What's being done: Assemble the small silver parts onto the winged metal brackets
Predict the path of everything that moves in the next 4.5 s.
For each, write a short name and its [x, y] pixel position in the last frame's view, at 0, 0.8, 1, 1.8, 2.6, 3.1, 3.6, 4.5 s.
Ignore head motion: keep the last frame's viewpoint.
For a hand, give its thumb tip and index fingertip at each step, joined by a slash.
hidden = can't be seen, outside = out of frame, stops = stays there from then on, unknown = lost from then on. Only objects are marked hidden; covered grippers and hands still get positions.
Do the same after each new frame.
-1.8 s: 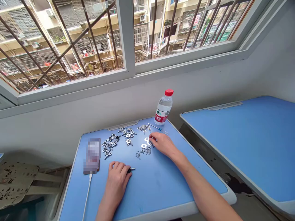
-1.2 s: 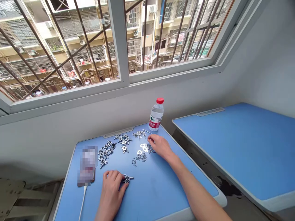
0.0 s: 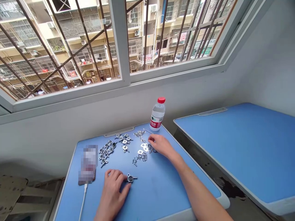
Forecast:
left hand: [127, 181]/[128, 181] [115, 172]/[117, 178] [120, 173]/[121, 181] [133, 187]/[127, 182] [128, 180]/[129, 181] [125, 178]/[130, 181] [125, 178]/[131, 180] [130, 182]/[131, 176]
right hand: [151, 140]/[149, 143] [148, 142]/[150, 144] [149, 142]/[150, 144] [151, 142]/[151, 143] [145, 158]/[142, 157] [152, 147]/[147, 149] [152, 148]/[148, 147] [143, 150]/[143, 153]

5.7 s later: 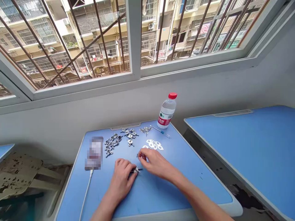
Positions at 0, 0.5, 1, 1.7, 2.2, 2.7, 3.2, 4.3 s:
right hand: [141, 156]/[142, 161] [155, 143]/[153, 145] [155, 142]/[152, 143] [151, 151]/[147, 150] [150, 151]/[149, 154] [145, 172]/[143, 178] [140, 168]/[139, 174] [156, 138]/[153, 140]

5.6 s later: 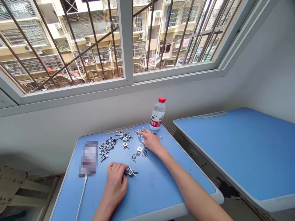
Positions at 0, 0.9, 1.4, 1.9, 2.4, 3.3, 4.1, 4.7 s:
flat silver cover plate: hidden hidden hidden hidden [153, 145] [128, 166] [132, 173] [132, 172]
left hand: [121, 175]/[129, 171] [121, 174]/[129, 170] [121, 174]/[128, 169] [121, 173]/[128, 169] [122, 172]/[128, 170] [127, 170]/[128, 174] [126, 174]/[131, 170] [131, 176]/[133, 170]
right hand: [147, 137]/[139, 134] [149, 146]/[148, 144] [152, 145]/[151, 146] [155, 146]/[154, 143] [154, 146]/[153, 144] [126, 163]/[127, 166] [139, 173]/[138, 176] [135, 170]/[137, 173]

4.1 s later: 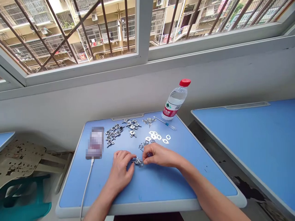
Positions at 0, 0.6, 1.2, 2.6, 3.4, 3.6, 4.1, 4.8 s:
left hand: [131, 162]/[138, 159] [136, 164]/[139, 159] [138, 161]/[139, 160] stops
right hand: [146, 162]/[144, 165] [142, 159]/[143, 162] [148, 161]/[147, 164] [150, 164]/[149, 168] [149, 164]/[150, 168] [150, 163]/[150, 168] [149, 153]/[147, 156] [147, 148]/[145, 151]

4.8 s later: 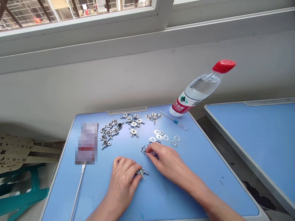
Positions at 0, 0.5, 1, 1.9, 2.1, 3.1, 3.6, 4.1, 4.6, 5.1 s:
right hand: [151, 152]/[148, 156] [149, 155]/[146, 159] [148, 166]/[146, 173] [147, 167]/[147, 176] [147, 167]/[147, 177] [149, 155]/[155, 169] [148, 161]/[152, 173] [146, 167]/[140, 173] [147, 170]/[150, 176] [149, 167]/[142, 170]

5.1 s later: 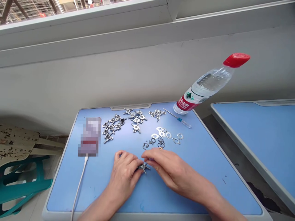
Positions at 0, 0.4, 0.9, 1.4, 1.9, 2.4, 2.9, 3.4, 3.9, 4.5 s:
thin metal screwdriver tool: hidden [145, 165] [147, 166] [148, 167] [150, 168] [158, 144] [159, 151] [158, 149] [151, 157] [145, 164]
left hand: [142, 165]/[145, 166] [142, 165]/[145, 166] [143, 165]/[145, 167] [142, 165]/[145, 167] [142, 167]/[142, 165] [135, 167]/[138, 160] [138, 163]/[144, 164] [136, 161]/[144, 165] [140, 162]/[143, 156] [138, 161]/[141, 163]
right hand: [151, 161]/[143, 164] [151, 163]/[142, 164] [149, 164]/[143, 163] [151, 164]/[141, 164] [150, 161]/[152, 168] [163, 136]/[157, 138] [163, 140]/[156, 141] [161, 139]/[152, 142] [154, 153]/[151, 157] [149, 164]/[151, 167]

